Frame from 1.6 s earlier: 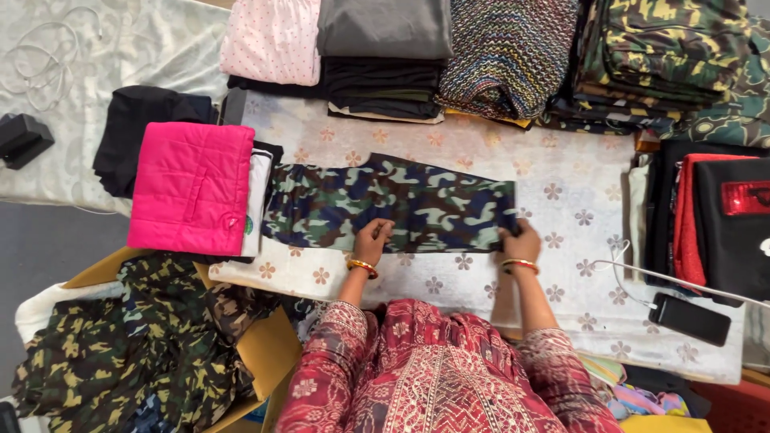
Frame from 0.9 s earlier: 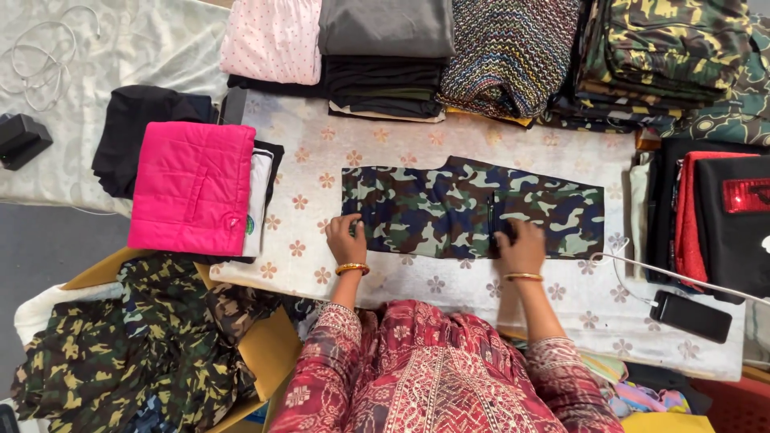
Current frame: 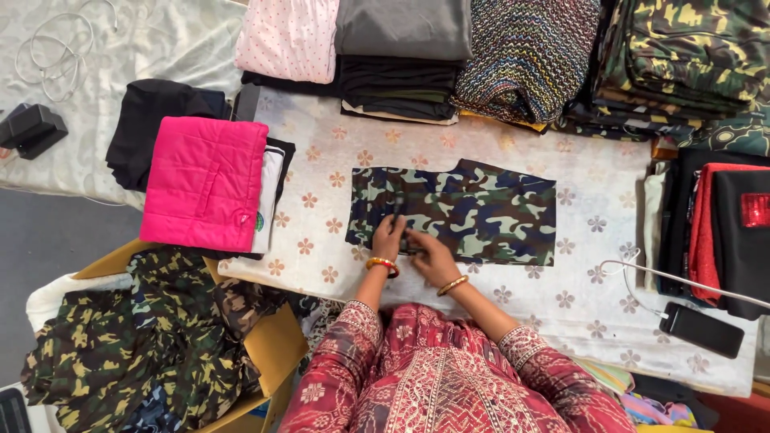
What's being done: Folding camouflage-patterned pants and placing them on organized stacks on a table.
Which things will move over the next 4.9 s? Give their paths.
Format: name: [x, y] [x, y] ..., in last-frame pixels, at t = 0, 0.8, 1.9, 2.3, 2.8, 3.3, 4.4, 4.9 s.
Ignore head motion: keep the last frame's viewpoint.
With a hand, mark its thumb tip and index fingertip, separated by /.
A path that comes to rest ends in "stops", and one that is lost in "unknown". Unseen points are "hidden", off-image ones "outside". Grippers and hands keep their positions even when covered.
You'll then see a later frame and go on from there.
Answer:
blue-green camouflage pants: [452, 213] [443, 212] [438, 212] [436, 211] [438, 209] [441, 209] [440, 222] [414, 221]
left hand: [404, 221]/[399, 214] [371, 220]/[351, 205] [417, 231]/[416, 205] [431, 221]/[430, 195] [397, 210]/[389, 183] [397, 208]/[390, 180] [398, 237]/[393, 218] [406, 217]/[416, 215]
right hand: [416, 256]/[411, 230] [481, 251]/[487, 239] [455, 243]/[464, 215] [443, 230]/[454, 203] [496, 209]/[514, 186] [496, 210]/[514, 186] [543, 271]/[549, 265] [444, 238]/[455, 212]

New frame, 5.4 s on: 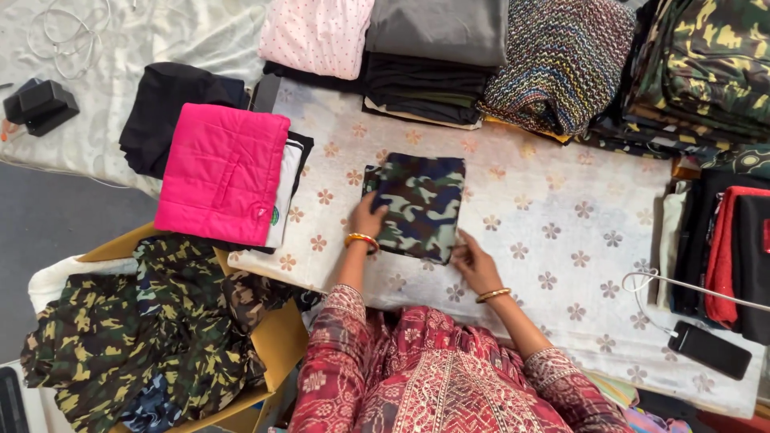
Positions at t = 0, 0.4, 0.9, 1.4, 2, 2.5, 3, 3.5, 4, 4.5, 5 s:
blue-green camouflage pants: [416, 207] [412, 204] [446, 176] [471, 204] stops
left hand: [386, 206]/[376, 193] [377, 207]/[356, 193] [439, 191]/[433, 174] [460, 272]/[468, 235] [437, 236]/[436, 222] [430, 193]/[432, 187] [446, 188]/[450, 169] [473, 202]/[468, 167] [473, 199]/[467, 165] [449, 248]/[453, 224] [441, 239]/[426, 223]
right hand: [454, 263]/[456, 229] [463, 262]/[468, 233] [485, 258]/[489, 233] [515, 254]/[518, 235] [493, 240]/[508, 218] [445, 261]/[445, 228] [451, 247]/[453, 222] [472, 218]/[487, 190] [475, 217]/[490, 189] [476, 223]/[491, 194] [492, 253]/[509, 227]

